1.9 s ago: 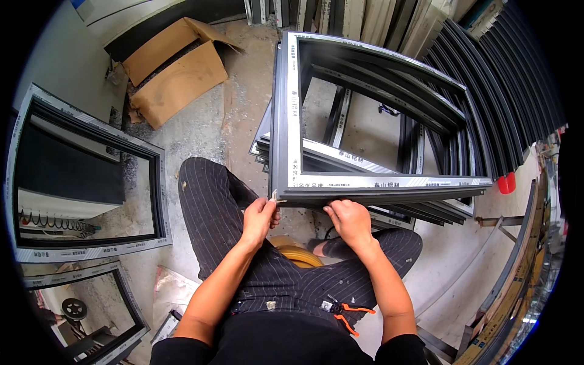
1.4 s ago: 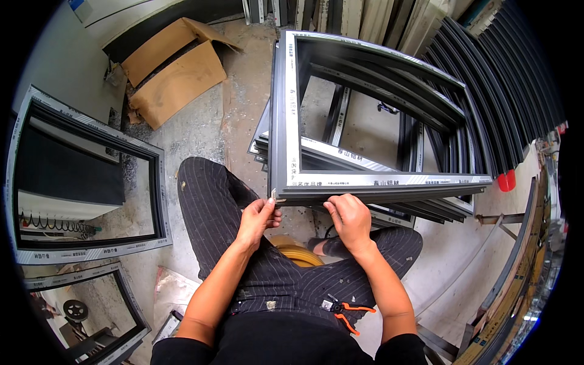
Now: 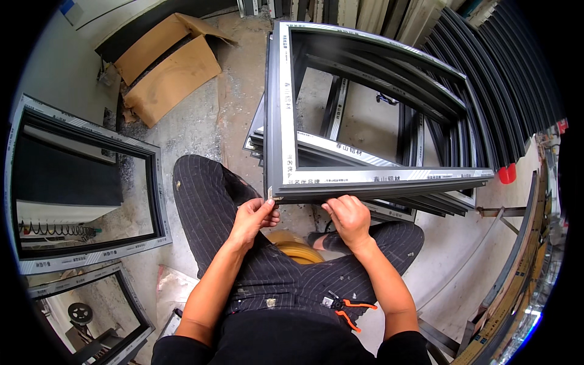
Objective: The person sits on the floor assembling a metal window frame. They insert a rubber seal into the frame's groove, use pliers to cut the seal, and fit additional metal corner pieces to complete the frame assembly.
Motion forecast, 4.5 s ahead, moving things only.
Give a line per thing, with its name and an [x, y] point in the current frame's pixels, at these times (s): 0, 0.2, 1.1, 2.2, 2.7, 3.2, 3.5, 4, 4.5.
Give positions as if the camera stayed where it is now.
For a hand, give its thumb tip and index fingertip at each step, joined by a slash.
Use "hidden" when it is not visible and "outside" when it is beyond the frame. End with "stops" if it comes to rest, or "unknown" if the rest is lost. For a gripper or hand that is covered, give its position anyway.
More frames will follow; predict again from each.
grey metal window frame: [374, 115] [375, 116] [374, 116] [373, 117] [375, 116] [377, 117] [379, 116] [379, 110] [344, 103]
black rubber seal strip: [301, 202] [302, 202] [300, 201] [299, 202] [301, 201] [311, 202] [377, 223] [393, 210] [281, 174]
left hand: [271, 201]/[276, 208] [272, 202]/[276, 208] [271, 202]/[275, 210] [270, 201]/[275, 211] [279, 200]/[280, 202] [291, 199]/[296, 203] [291, 199]/[296, 205] [274, 187]/[283, 198] [204, 113]/[205, 121]

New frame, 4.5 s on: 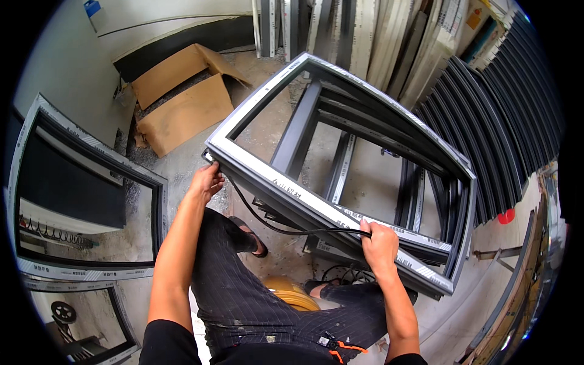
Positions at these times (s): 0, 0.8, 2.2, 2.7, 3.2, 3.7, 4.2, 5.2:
grey metal window frame: [351, 169] [348, 173] [350, 175] [357, 176] [359, 175] [358, 176] [354, 178] [363, 176]
black rubber seal strip: [287, 232] [334, 239] [347, 250] [348, 249] [354, 250] [353, 248] [340, 245] [357, 260]
left hand: [217, 162]/[218, 169] [233, 170]/[235, 179] [258, 190]/[260, 199] [262, 193]/[264, 203] [261, 193]/[263, 202] [253, 189]/[253, 197] [207, 152]/[208, 160] [280, 207]/[282, 214]
right hand: [365, 223]/[371, 232] [443, 267]/[446, 261] [438, 265]/[439, 263] [438, 266]/[438, 263] [446, 265]/[447, 263] [444, 267]/[444, 264] [443, 267]/[442, 265] [435, 294]/[438, 292]

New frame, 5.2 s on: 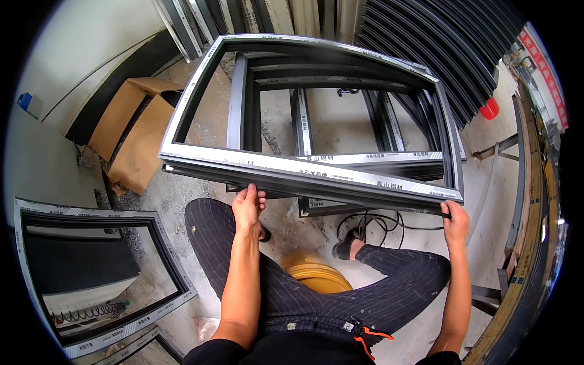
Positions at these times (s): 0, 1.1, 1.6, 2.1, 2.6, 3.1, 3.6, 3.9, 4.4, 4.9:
grey metal window frame: [315, 119] [328, 125] [324, 125] [334, 120] [340, 121] [347, 122] [337, 121] [345, 122] [341, 123] [328, 128]
black rubber seal strip: [347, 202] [376, 206] [350, 207] [379, 204] [385, 205] [396, 206] [385, 206] [401, 207] [393, 211] [334, 238]
left hand: [252, 183]/[257, 189] [296, 188]/[296, 198] [203, 169]/[211, 178] [309, 190]/[310, 199] [328, 194]/[332, 205] [356, 197]/[358, 205] [283, 191]/[286, 200] [260, 182]/[253, 175] [282, 133]/[283, 125] [240, 172]/[239, 174]
right hand: [445, 206]/[447, 203] [463, 203]/[455, 208] [462, 207]/[456, 210] [460, 208]/[459, 206] [458, 207]/[458, 206] [458, 205]/[456, 205] [461, 208]/[460, 206] [451, 189]/[454, 185] [416, 201]/[419, 204] [356, 269]/[356, 254]

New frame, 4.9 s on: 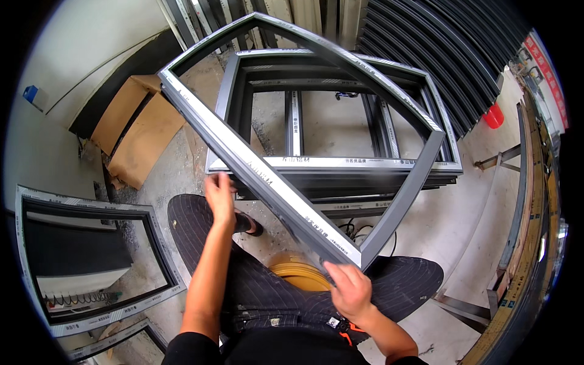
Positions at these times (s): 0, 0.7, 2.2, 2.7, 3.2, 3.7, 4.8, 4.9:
grey metal window frame: [306, 132] [305, 133] [302, 135] [303, 137] [301, 137] [303, 136] [335, 133] [345, 126]
black rubber seal strip: [306, 245] [308, 243] [331, 265] [339, 271] [342, 272] [331, 264] [278, 267] [272, 251]
left hand: [223, 173]/[223, 175] [256, 190]/[260, 196] [308, 240]/[308, 243] [323, 251]/[323, 253] [331, 260]/[325, 261] [242, 178]/[246, 184] [257, 181]/[267, 189] [261, 166]/[267, 182]
right hand: [328, 279]/[328, 264] [360, 288]/[364, 284] [358, 281]/[360, 285] [358, 280]/[361, 287] [356, 280]/[360, 287] [359, 281]/[363, 282] [358, 221]/[365, 235] [353, 207]/[361, 221]

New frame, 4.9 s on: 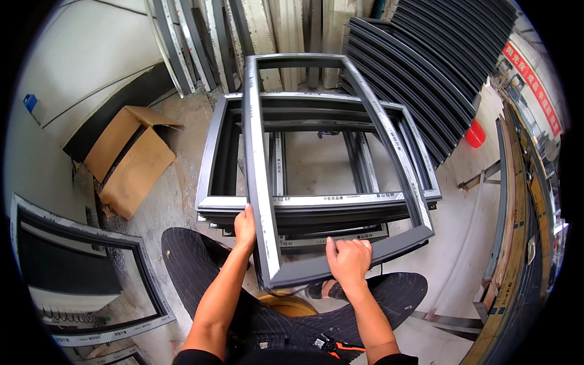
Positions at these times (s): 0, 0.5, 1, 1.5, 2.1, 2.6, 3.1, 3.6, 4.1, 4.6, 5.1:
black rubber seal strip: [259, 283] [265, 286] [269, 298] [275, 281] [260, 282] [259, 278] [253, 274] [254, 275] [256, 276] [262, 293] [261, 290]
orange-handled pliers: [335, 348] [335, 348] [333, 357] [336, 353] [315, 326] [288, 298] [281, 291] [279, 290] [313, 311] [324, 339] [324, 339]
left hand: [247, 204]/[254, 219] [254, 279]/[276, 294] [247, 268]/[255, 286] [259, 279]/[266, 285] [257, 282]/[265, 287] [260, 284]/[267, 290] [259, 286]/[258, 288] [259, 286]/[256, 290] [256, 284]/[257, 288] [259, 285]/[263, 286] [256, 283]/[262, 287]
right hand: [331, 240]/[340, 252] [333, 242]/[338, 242] [324, 342]/[336, 337] [325, 354]/[327, 338] [319, 327]/[308, 309] [286, 309]/[287, 294] [279, 299]/[282, 285] [276, 297]/[281, 284] [312, 318]/[319, 310] [287, 317]/[289, 306] [273, 306]/[273, 300]

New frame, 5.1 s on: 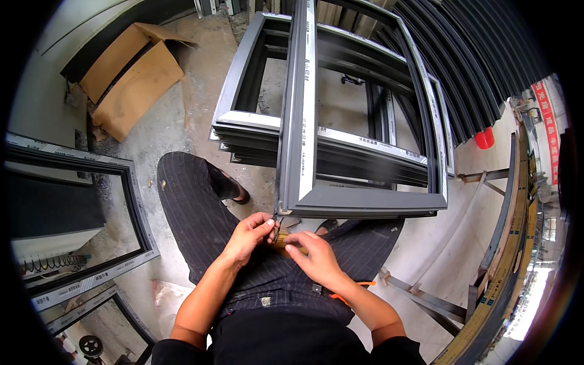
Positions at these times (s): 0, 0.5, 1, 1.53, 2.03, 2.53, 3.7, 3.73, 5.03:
black rubber seal strip: [276, 229] [271, 227] [270, 219] [271, 214] [271, 213] [271, 212] [270, 210] [271, 211] [269, 231]
orange-handled pliers: [338, 292] [335, 289] [328, 281] [322, 266] [307, 264] [299, 234] [338, 284] [338, 286] [345, 282]
left hand: [273, 221]/[278, 226] [267, 218]/[271, 226] [270, 219]/[272, 226] [271, 220]/[274, 227] [271, 220]/[274, 227] [271, 221]/[270, 225] [269, 222]/[268, 226] [270, 222]/[269, 226] [278, 193]/[274, 204]
right hand: [290, 249]/[290, 242] [331, 300]/[336, 282] [326, 290]/[327, 272] [317, 274]/[319, 266] [302, 280]/[289, 259] [292, 246]/[294, 231] [337, 290]/[346, 279] [338, 292]/[345, 279] [269, 243]/[260, 247]

